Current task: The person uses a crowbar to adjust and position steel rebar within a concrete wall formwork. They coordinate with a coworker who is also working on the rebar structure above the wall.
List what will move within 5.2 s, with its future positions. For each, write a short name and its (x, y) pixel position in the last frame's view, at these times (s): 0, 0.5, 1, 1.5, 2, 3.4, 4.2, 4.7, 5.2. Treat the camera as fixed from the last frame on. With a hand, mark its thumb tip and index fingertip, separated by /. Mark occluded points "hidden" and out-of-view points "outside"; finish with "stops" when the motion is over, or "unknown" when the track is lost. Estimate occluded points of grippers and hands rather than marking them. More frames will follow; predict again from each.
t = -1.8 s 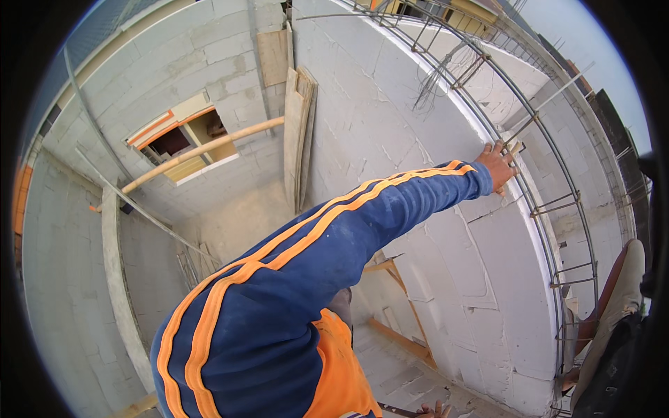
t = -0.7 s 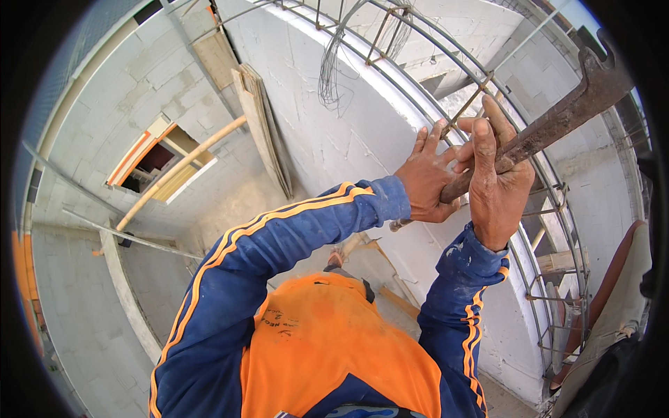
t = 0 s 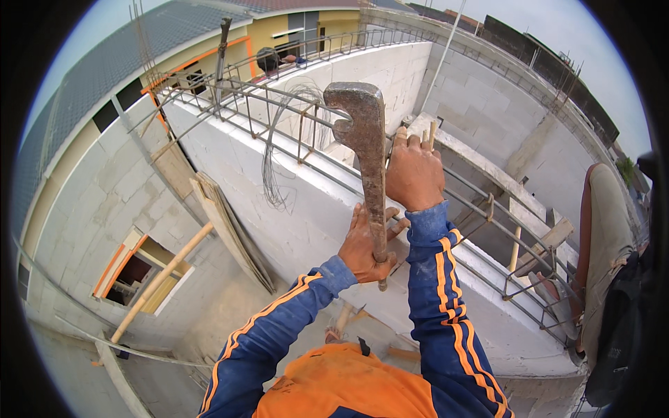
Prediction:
rusty steel rebar-bending crowbar: (374, 190) (247, 278) (207, 385) (207, 375) (188, 372) (201, 349) (189, 337) (178, 325) (145, 263)
left hand: (390, 258)/(403, 224) (299, 297)/(312, 282) (231, 353)/(239, 352) (219, 359)/(230, 366) (189, 363)/(202, 366) (189, 339)/(205, 348) (193, 326)/(205, 337) (179, 314)/(192, 324) (151, 254)/(165, 263)
right hand: (379, 161)/(409, 132) (388, 160)/(408, 143) (388, 155)/(414, 132) (310, 182)/(344, 146) (314, 187)/(347, 155) (312, 191)/(346, 159) (303, 154)/(338, 139) (312, 147)/(338, 139) (317, 153)/(333, 145)

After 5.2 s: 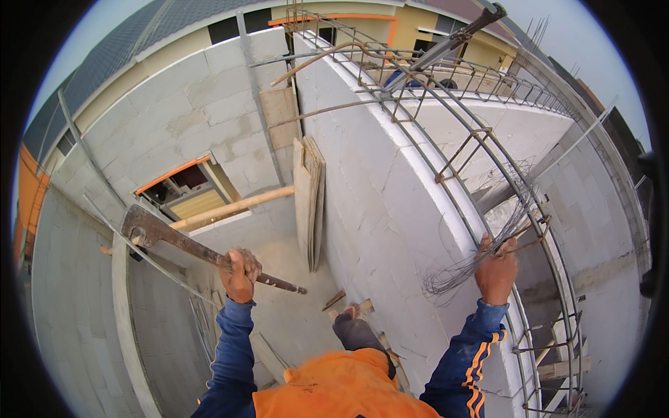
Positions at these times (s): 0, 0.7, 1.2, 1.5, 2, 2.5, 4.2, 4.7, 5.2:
rusty steel rebar-bending crowbar: (214, 257) (166, 3) outside (160, 3) (147, 142) (132, 74) (142, 76) (174, 33) (184, 25)

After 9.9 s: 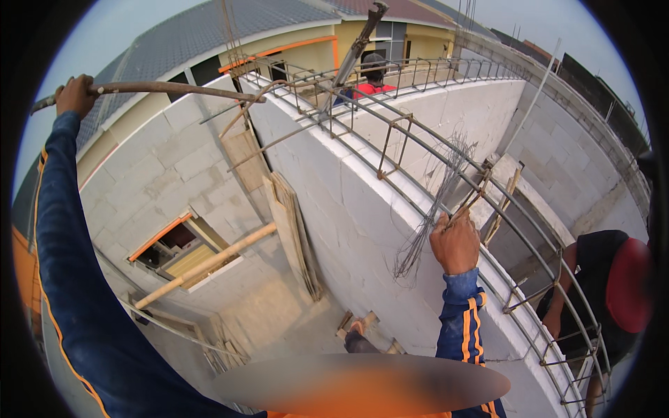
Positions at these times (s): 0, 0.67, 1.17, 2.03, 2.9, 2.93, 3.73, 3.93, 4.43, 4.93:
rusty steel rebar-bending crowbar: (148, 87) (170, 54) (159, 71) stops
left hand: (94, 92)/(88, 84) (101, 42)/(103, 30) (98, 73)/(98, 64) (97, 78)/(96, 70) stops

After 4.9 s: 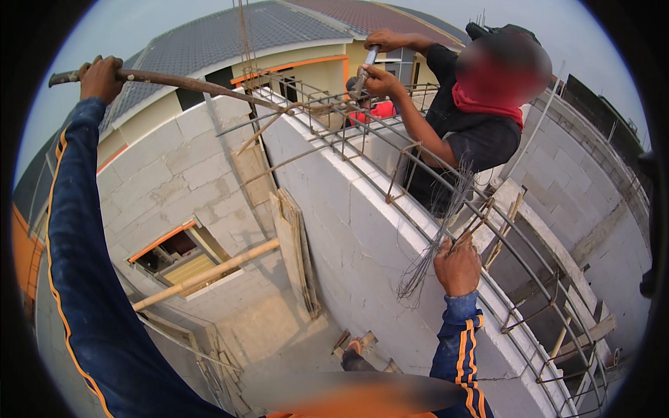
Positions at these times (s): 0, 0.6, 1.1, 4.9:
right hand: (449, 239)/(467, 234) (449, 241)/(468, 235) (449, 241)/(467, 235) (454, 256)/(488, 265)

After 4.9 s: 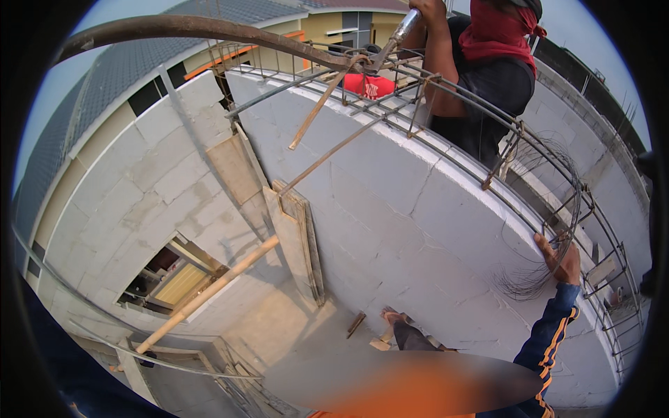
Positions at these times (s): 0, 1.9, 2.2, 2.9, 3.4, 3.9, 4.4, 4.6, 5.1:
rusty steel rebar-bending crowbar: hidden hidden hidden (163, 124) (186, 162) (162, 131) (122, 137) (140, 139) (164, 198)
rusty rebar rod with bent end: (327, 94) hidden hidden (340, 98) (346, 102) (340, 94) (330, 92) stops

